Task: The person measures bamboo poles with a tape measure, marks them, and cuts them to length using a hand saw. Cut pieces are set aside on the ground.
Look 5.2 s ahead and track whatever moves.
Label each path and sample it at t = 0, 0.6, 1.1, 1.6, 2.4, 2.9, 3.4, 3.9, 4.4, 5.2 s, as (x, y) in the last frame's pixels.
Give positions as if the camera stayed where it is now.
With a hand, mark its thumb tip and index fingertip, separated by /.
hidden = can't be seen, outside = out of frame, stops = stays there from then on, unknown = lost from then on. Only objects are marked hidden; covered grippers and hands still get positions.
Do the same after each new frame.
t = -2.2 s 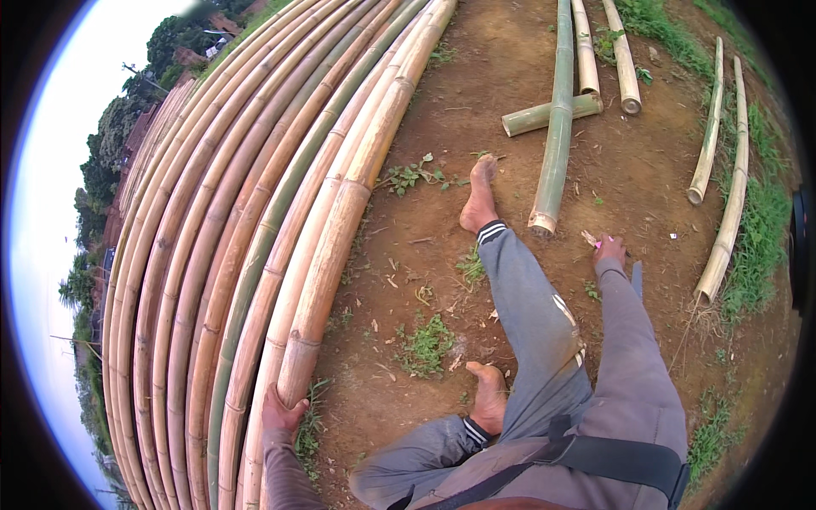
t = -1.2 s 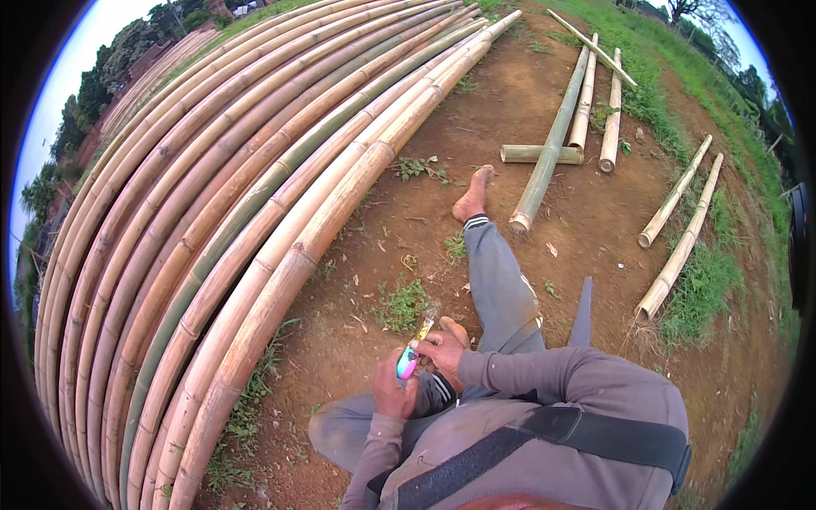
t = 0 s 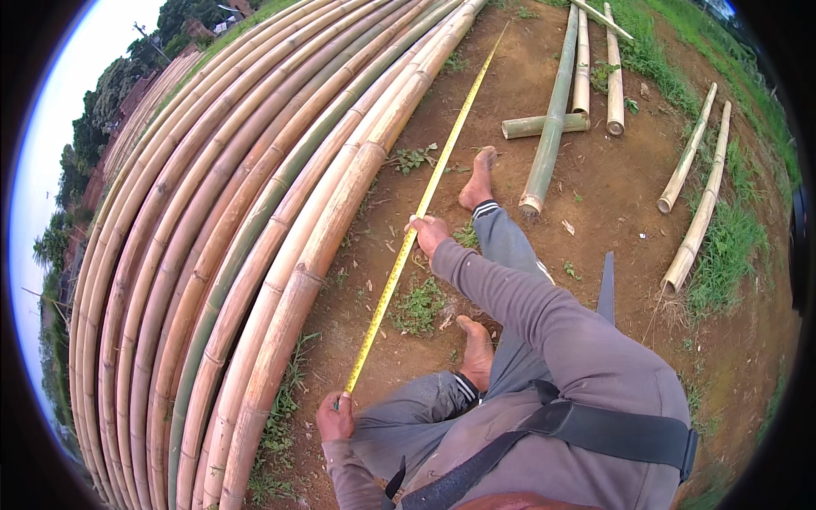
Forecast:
turquoise tape measure with yellow tape: (338, 403) (338, 349) (337, 341) (339, 335) (332, 346) (229, 427) (237, 463) (234, 465) (242, 453) (240, 450)
long tan bamboo pole: (307, 274) (307, 274) (307, 274) (307, 274) (307, 274) (307, 274) (307, 274) (259, 428) (271, 407) (263, 392)
left hand: (345, 395)/(349, 401) (343, 339)/(345, 344) (344, 331)/(347, 337) (345, 325)/(349, 331) (336, 334)/(338, 339) (233, 415)/(232, 420) (240, 453)/(239, 459) (242, 455)/(240, 460) (246, 441)/(244, 448) (241, 436)/(242, 445)
right hand: (413, 215)/(408, 229) (381, 204)/(378, 215) (382, 196)/(379, 205) (386, 193)/(383, 203) (379, 202)/(376, 211) (413, 250)/(415, 255) (302, 376)/(272, 365) (284, 394)/(256, 380) (297, 366)/(259, 355) (483, 304)/(483, 293)

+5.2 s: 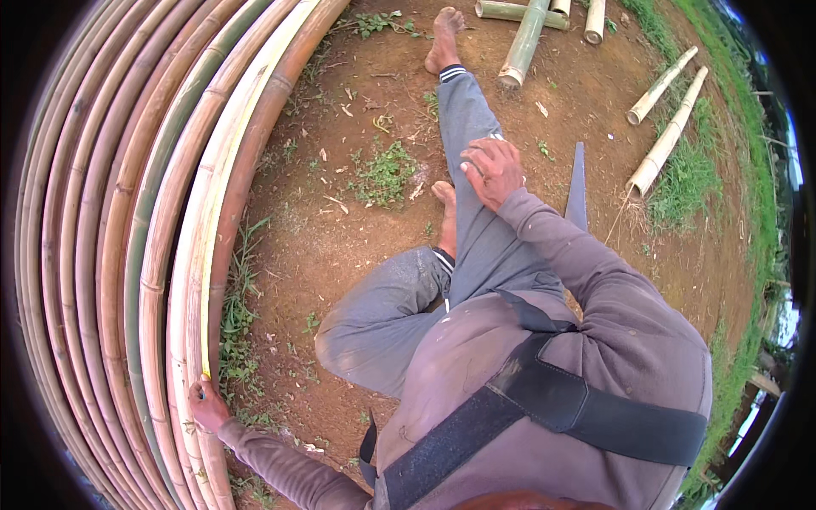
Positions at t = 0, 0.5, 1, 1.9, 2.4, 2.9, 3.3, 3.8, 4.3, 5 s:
turquoise tape measure with yellow tape: (203, 389) (176, 370) (184, 370) (186, 369) (187, 370) (190, 372) (265, 369) (306, 361) (316, 368) (337, 409)
hand saw with orange handle: (576, 204) (576, 204) (358, 129) (215, 433) (212, 447) (210, 465) (224, 458) (222, 435) (219, 421) (255, 220)
left hand: (200, 371)/(203, 382) (186, 356)/(184, 364) (189, 347)/(187, 354) (190, 346)/(188, 350) (190, 345)/(187, 349) (190, 346)/(187, 347) (272, 343)/(270, 342) (311, 336)/(308, 331) (320, 351)/(315, 348) (333, 390)/(336, 388)
right hand: (470, 173)/(472, 161) (565, 219)/(576, 217) (451, 154)/(446, 146) (263, 455)/(260, 440) (254, 465)/(252, 448) (233, 484)/(231, 460) (253, 480)/(253, 460) (259, 464)/(262, 443) (258, 452)/(257, 437) (305, 297)/(311, 275)

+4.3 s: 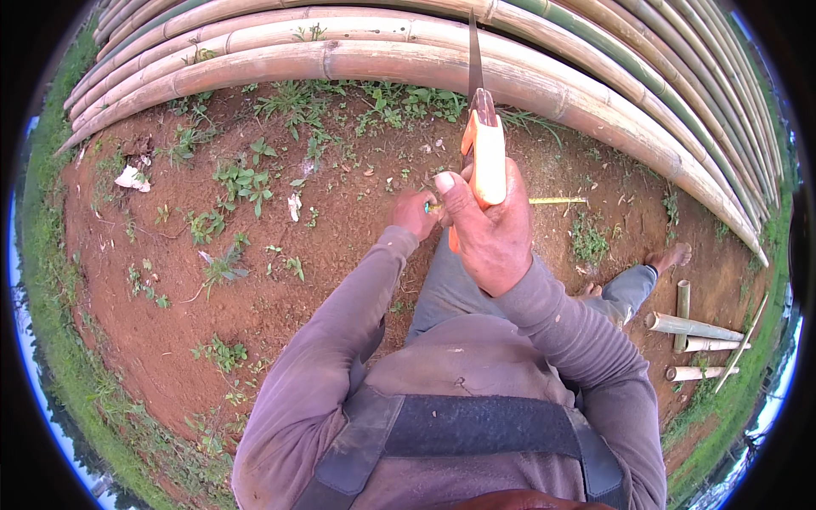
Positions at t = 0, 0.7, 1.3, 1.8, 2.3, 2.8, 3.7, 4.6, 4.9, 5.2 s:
turquoise tape measure with yellow tape: (428, 208) (371, 237) (354, 277) (354, 277) (354, 277) (354, 277) (354, 277) (521, 199) (528, 180) (486, 144)
hand saw with orange handle: (481, 117) (655, 195) (604, 242) stops
long tan bamboo pole: (446, 70) (446, 70) (446, 70) (441, 117) (518, 138) (512, 124) stops
left hand: (434, 205)/(430, 198) (379, 225)/(376, 227) (335, 127)/(324, 136) (339, 56)/(349, 56) (586, 145)/(562, 136) (569, 154)/(549, 154) (380, 264)/(375, 236) (541, 213)/(541, 179) (531, 188)/(535, 170) (473, 145)/(468, 140)
right hand: (433, 174)/(454, 172) (597, 227)/(609, 230) (588, 172)/(580, 173) (641, 157)/(628, 150) (693, 234)/(682, 236) (584, 244)/(576, 244) (544, 256)/(542, 254) (550, 197)/(543, 189) (598, 189)/(595, 192) (630, 175)/(629, 179)

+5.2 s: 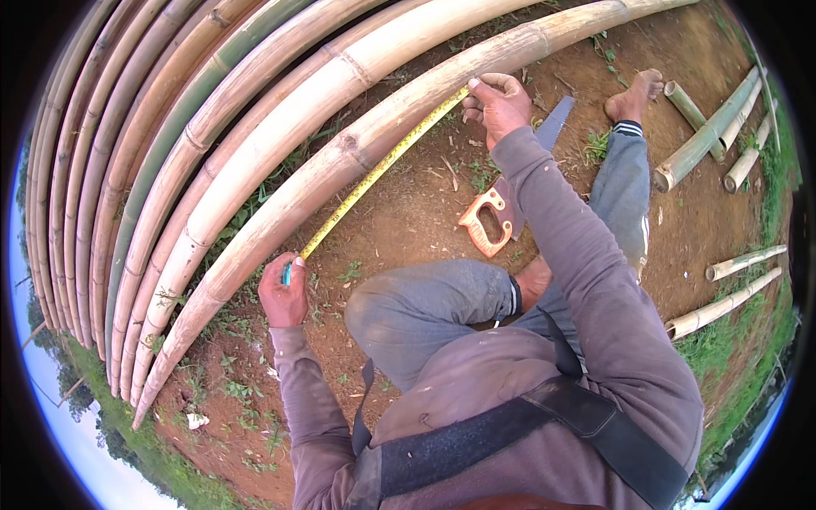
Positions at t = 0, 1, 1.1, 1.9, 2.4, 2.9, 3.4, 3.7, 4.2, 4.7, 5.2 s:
turquoise tape measure with yellow tape: (288, 273) (239, 283) (209, 312) (177, 330) (192, 307) (207, 305) (322, 222) (296, 239) (211, 335) (208, 325) (207, 322)
long tan bamboo pole: (339, 161) (339, 161) (339, 161) (339, 161) (280, 215) (295, 232) (352, 174) (344, 178) (304, 209) stops
left hand: (297, 261)/(293, 257) (251, 270)/(246, 266) (224, 295)/(220, 293) (199, 303)/(195, 310) (202, 306)/(198, 310) (217, 298)/(211, 306) (325, 212)/(319, 218) (307, 230)/(297, 237) (223, 312)/(219, 319) (223, 303)/(219, 311) (221, 304)/(219, 312)
right hand: (472, 78)/(480, 77) (487, 59)/(496, 63) (492, 56)/(503, 60) (465, 38)/(487, 23) (256, 281)/(225, 251) (288, 267)/(254, 236) (442, 156)/(393, 124) (450, 149)/(400, 115) (453, 148)/(402, 114) (461, 141)/(410, 108) (465, 136)/(415, 103)

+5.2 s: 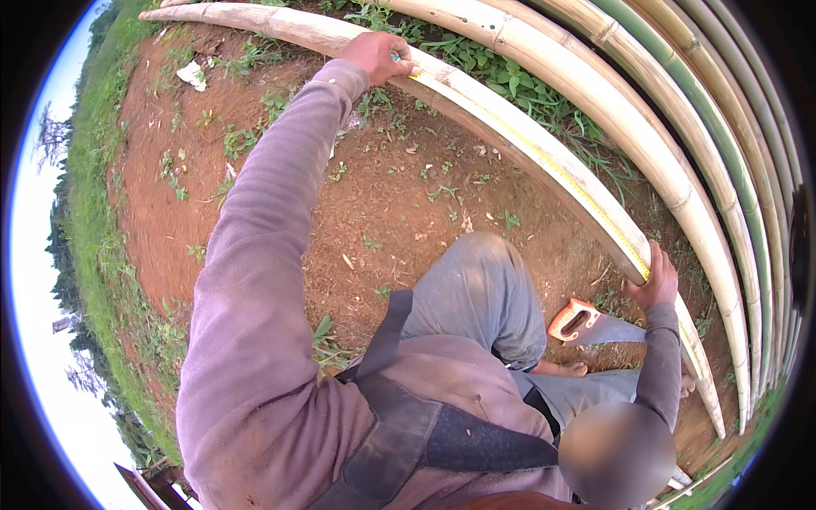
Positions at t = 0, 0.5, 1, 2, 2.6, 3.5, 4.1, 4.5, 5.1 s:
turquoise tape measure with yellow tape: (396, 57) (345, 44) (351, 48) (350, 49) (387, 224) (366, 244) (354, 255) stops
hand saw with orange handle: (599, 328) (599, 328) (599, 328) (599, 328) (599, 328) (599, 328) (599, 328) (602, 326) (613, 435)
long tan bamboo pole: (506, 127) (506, 127) (506, 127) (506, 127) (506, 127) (502, 143) (598, 218) (628, 241) (601, 236)
left hand: (412, 68)/(394, 65) (369, 55)/(352, 53) (376, 55)/(360, 49) (379, 55)/(367, 47) (423, 237)/(415, 215) (424, 71)/(432, 74) (656, 274)/(640, 257) (606, 246)/(635, 225) (546, 225)/(580, 192)
right hand: (633, 280)/(653, 239) (636, 282)/(656, 241) (523, 115)/(533, 93) (439, 51)/(449, 45) (644, 307)/(634, 288) (648, 253)/(630, 237) (604, 335)/(608, 333) (561, 325)/(580, 325) (571, 463)/(568, 462)

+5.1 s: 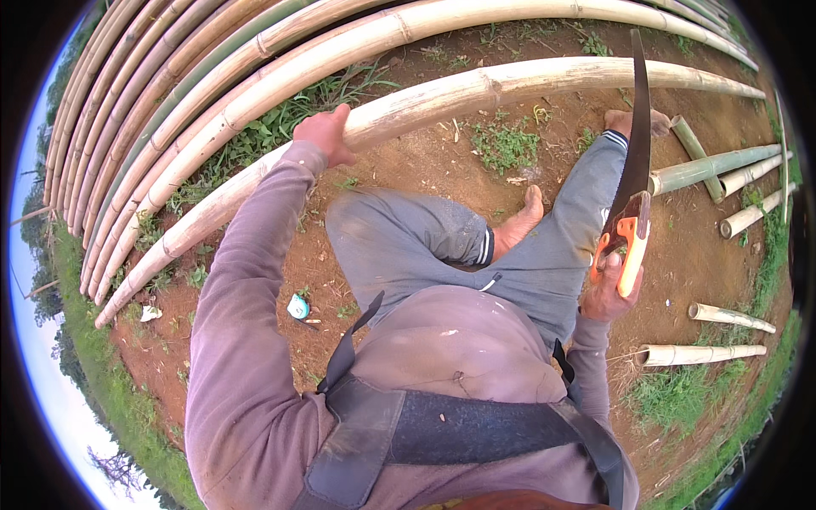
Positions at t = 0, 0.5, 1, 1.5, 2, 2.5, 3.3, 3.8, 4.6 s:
hand saw with orange handle: (631, 191) (533, 149) (515, 167) (504, 191) (488, 154) (494, 131) (524, 211) (531, 220) (489, 116)
long tan bamboo pole: (389, 116) (425, 128) (445, 118) (454, 112) (455, 111) (461, 114) (453, 117) (443, 120) (451, 120)
left hand: (349, 159)/(342, 120) (399, 170)/(387, 120) (469, 104)/(435, 93) (463, 102)/(432, 95) (465, 106)/(433, 93) (465, 146)/(439, 101) (464, 147)/(436, 108) (467, 146)/(442, 109) (461, 141)/(437, 103)
right hand: (614, 255)/(614, 257) (547, 217)/(561, 200) (539, 244)/(548, 218) (531, 270)/(548, 244) (514, 230)/(533, 204) (520, 201)/(534, 180) (541, 275)/(552, 251) (558, 295)/(565, 267) (523, 177)/(529, 155)

